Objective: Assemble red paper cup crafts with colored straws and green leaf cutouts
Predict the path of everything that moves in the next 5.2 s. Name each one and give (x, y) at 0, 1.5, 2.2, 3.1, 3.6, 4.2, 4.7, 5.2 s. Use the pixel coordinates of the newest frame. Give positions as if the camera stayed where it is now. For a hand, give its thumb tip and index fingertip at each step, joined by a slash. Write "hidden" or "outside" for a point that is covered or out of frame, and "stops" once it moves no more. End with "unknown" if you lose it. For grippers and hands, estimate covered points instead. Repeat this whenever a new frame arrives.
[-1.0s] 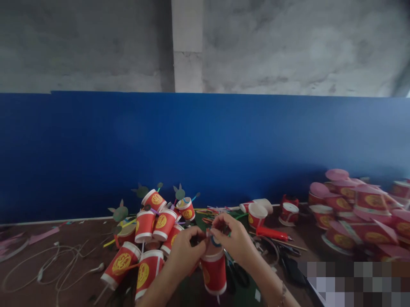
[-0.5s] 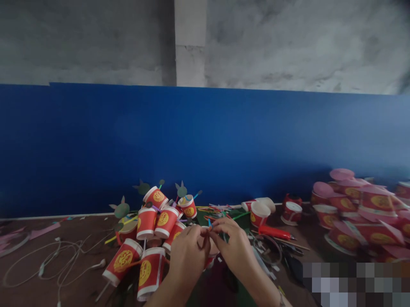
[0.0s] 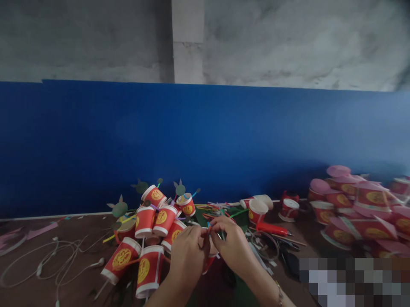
red paper cup craft with blue straw and round green cutout: (209, 260) (212, 277) (214, 269) (213, 263) (214, 268) (213, 269) (215, 280) (214, 272)
left hand: (204, 233)/(207, 237) (208, 249)/(207, 218) (212, 233)/(209, 231) (209, 236)/(210, 230) (213, 239)/(213, 233) (213, 238)/(213, 233) (218, 242)/(213, 243) (213, 236)/(211, 231)
right hand: (214, 232)/(211, 238) (210, 237)/(203, 242) (218, 221)/(216, 209) (220, 216)/(220, 207) (215, 223)/(211, 219) (215, 224)/(213, 221) (209, 227)/(217, 239) (210, 229)/(216, 235)

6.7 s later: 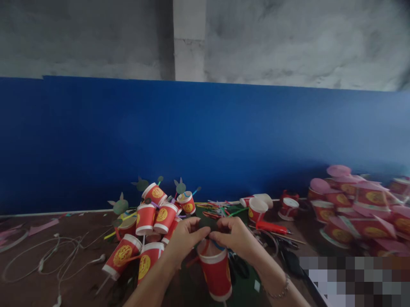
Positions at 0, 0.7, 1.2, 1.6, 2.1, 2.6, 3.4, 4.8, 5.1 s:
red paper cup craft with blue straw and round green cutout: (216, 271) (182, 232) (185, 234) (187, 235) (183, 247) (179, 250) (183, 264) stops
small white glue bottle: hidden (256, 256) (256, 256) (256, 256) (256, 256) (256, 256) (256, 256) (256, 256) (215, 217)
small green leaf cutout: hidden hidden hidden hidden hidden hidden (197, 228) (196, 223) (198, 220)
left hand: (213, 230)/(211, 229) (177, 205)/(175, 214) unknown
right hand: (210, 235)/(217, 240) (209, 254)/(205, 258) (193, 267)/(193, 260) (196, 265)/(195, 266) (198, 269)/(194, 261) (201, 260)/(197, 260) (219, 225)/(215, 226) unknown

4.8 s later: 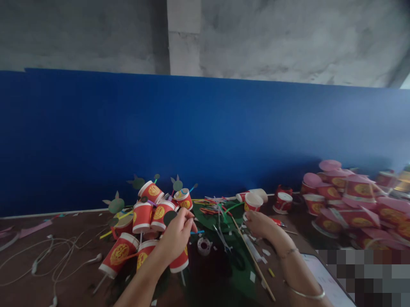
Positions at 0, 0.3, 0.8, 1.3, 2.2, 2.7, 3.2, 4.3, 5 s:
small white glue bottle: (252, 249) (212, 213) (209, 219) (208, 218) (209, 219) (208, 221) (207, 221) hidden hidden
left hand: (192, 219)/(193, 221) (193, 218)/(200, 218) (200, 220)/(203, 215) (202, 224)/(205, 213) (202, 229)/(203, 214) (201, 224)/(202, 222) (199, 223)/(203, 220) (190, 202)/(202, 219) (191, 202)/(208, 227)

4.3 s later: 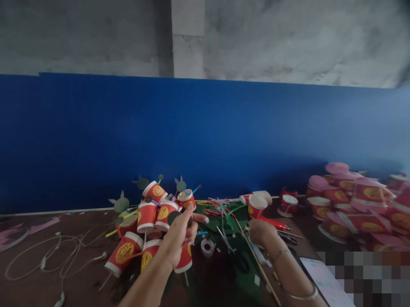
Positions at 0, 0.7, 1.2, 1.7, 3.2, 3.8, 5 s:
small green leaf cutout: (194, 218) (199, 222) (202, 225) (208, 223) (210, 228) (212, 229) (209, 222)
left hand: (194, 203)/(206, 219) (195, 203)/(212, 228) (198, 206)/(213, 223) (205, 223)/(206, 227) (207, 234)/(208, 237) (212, 235)/(210, 234) (204, 223)/(208, 226)

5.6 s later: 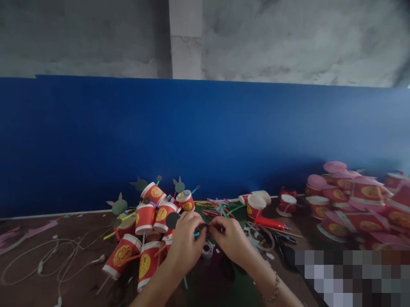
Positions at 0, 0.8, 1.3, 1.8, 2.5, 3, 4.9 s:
small white glue bottle: (254, 244) (254, 244) (254, 244) (254, 244) (214, 233) (235, 227) (251, 262)
small green leaf cutout: (208, 226) (197, 228) (197, 227) (200, 225) (200, 227) (174, 209) (171, 211)
left hand: (203, 227)/(207, 229) (199, 224)/(201, 231) (198, 224)/(198, 230) (200, 225)/(201, 226) (197, 226)/(204, 225) (171, 210)/(177, 207) (172, 216)/(172, 204)
right hand: (211, 227)/(208, 233) (225, 245)/(221, 247) (240, 227)/(237, 227) unknown

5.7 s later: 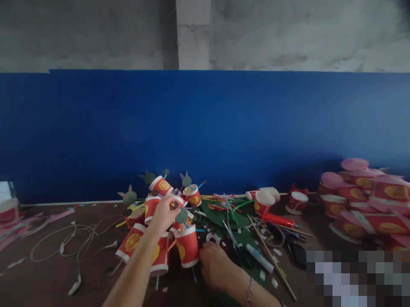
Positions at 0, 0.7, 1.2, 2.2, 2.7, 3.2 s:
left hand: (178, 210)/(180, 206) (177, 212)/(178, 205) (178, 210)/(181, 200) (223, 227)/(221, 228) (215, 219)/(217, 226) (213, 218)/(218, 216)
right hand: (205, 267)/(201, 262) (208, 269)/(201, 262) (213, 256)/(205, 252) (228, 225)/(221, 223) (260, 222)/(261, 222) (254, 215)/(254, 218)

